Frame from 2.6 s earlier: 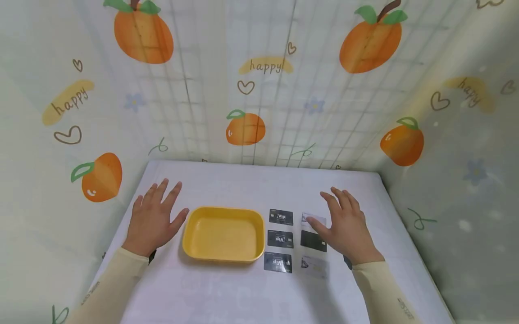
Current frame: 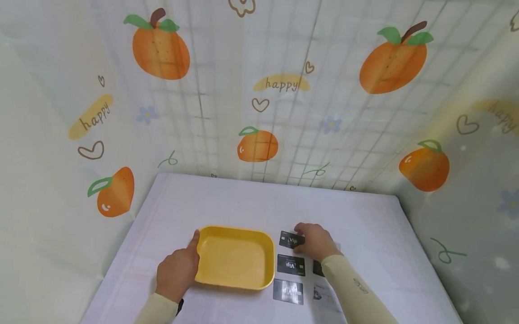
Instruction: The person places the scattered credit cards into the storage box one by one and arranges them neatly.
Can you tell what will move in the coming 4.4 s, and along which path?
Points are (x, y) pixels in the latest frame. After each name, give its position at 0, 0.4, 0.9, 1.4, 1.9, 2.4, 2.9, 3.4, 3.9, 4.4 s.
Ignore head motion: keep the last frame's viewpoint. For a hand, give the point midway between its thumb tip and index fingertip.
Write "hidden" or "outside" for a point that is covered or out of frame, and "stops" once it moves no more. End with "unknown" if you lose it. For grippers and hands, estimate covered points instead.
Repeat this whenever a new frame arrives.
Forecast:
black VIP card: (292, 240) (292, 240) (291, 240) (291, 242) (291, 242) (290, 243) (288, 241) (287, 233) (253, 228) (222, 240)
right hand: (309, 236) (308, 234) (308, 239) (308, 241) (308, 243) (308, 246) (308, 246) (309, 237) (275, 230) (247, 240)

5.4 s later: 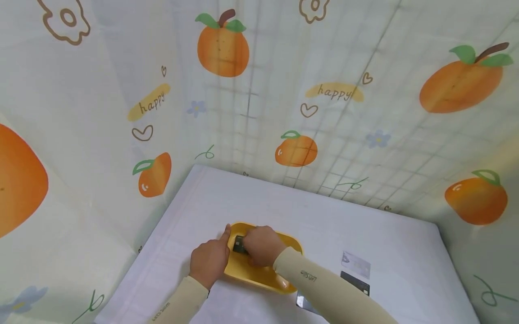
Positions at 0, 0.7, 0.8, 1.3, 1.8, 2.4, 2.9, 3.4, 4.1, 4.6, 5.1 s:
black VIP card: (324, 277) (324, 277) (324, 277) (324, 277) (324, 277) (324, 277) (322, 277) (322, 276) (324, 276) (326, 272) (325, 246)
right hand: (268, 250) (270, 252) (270, 250) (293, 240) (338, 252) (345, 271) (341, 276) (341, 276) (339, 278) (345, 274) (343, 251)

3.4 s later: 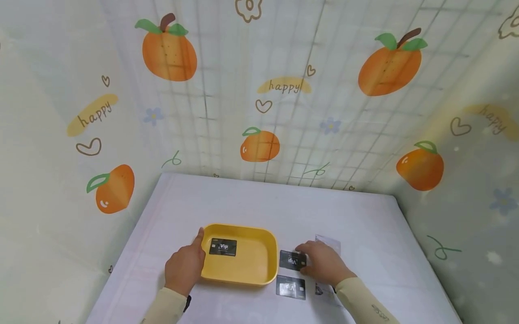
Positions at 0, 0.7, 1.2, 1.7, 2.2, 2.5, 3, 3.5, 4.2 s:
black VIP card: (293, 261) (295, 261) (297, 256) (292, 232) (255, 238) (249, 244) (248, 250) stops
right hand: (312, 258) (312, 260) (316, 256) (310, 235) (277, 237) (270, 243) (268, 249) stops

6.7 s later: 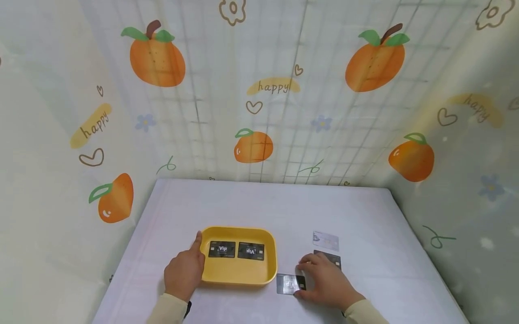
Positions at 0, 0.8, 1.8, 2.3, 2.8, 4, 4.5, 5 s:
black VIP card: (291, 284) (291, 285) (290, 288) (291, 287) (301, 262) (226, 256) (214, 265) (214, 266)
right hand: (309, 277) (309, 283) (307, 283) (308, 282) (319, 260) (246, 248) (235, 258) (234, 261)

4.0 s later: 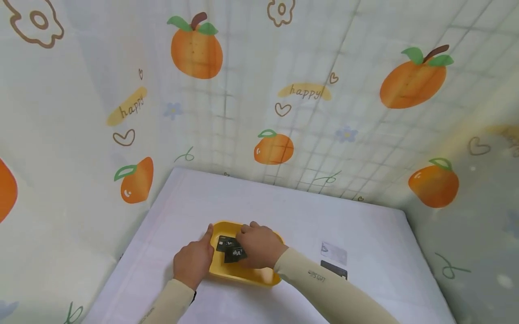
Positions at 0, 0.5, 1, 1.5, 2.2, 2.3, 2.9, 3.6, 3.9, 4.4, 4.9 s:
black VIP card: (237, 255) (224, 262) stops
right hand: (258, 249) (245, 257) (244, 260) (249, 258) (325, 250) (337, 259) (355, 295) (358, 298) (358, 301) stops

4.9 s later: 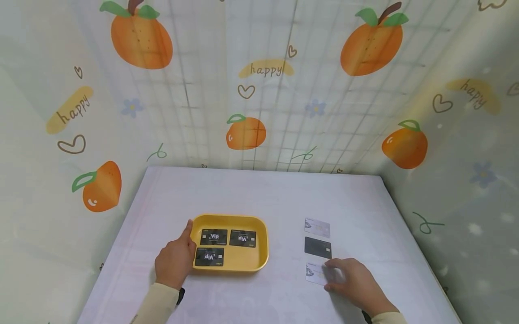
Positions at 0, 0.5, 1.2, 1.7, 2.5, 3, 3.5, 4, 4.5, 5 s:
pale lilac card: (319, 274) (319, 275) (319, 275) (318, 271) (266, 243) (241, 249) (240, 259) (238, 260) (239, 259) (243, 261)
right hand: (339, 273) (338, 272) (336, 273) (334, 267) (285, 243) (259, 245) (258, 254) (256, 256) (258, 255) (262, 242)

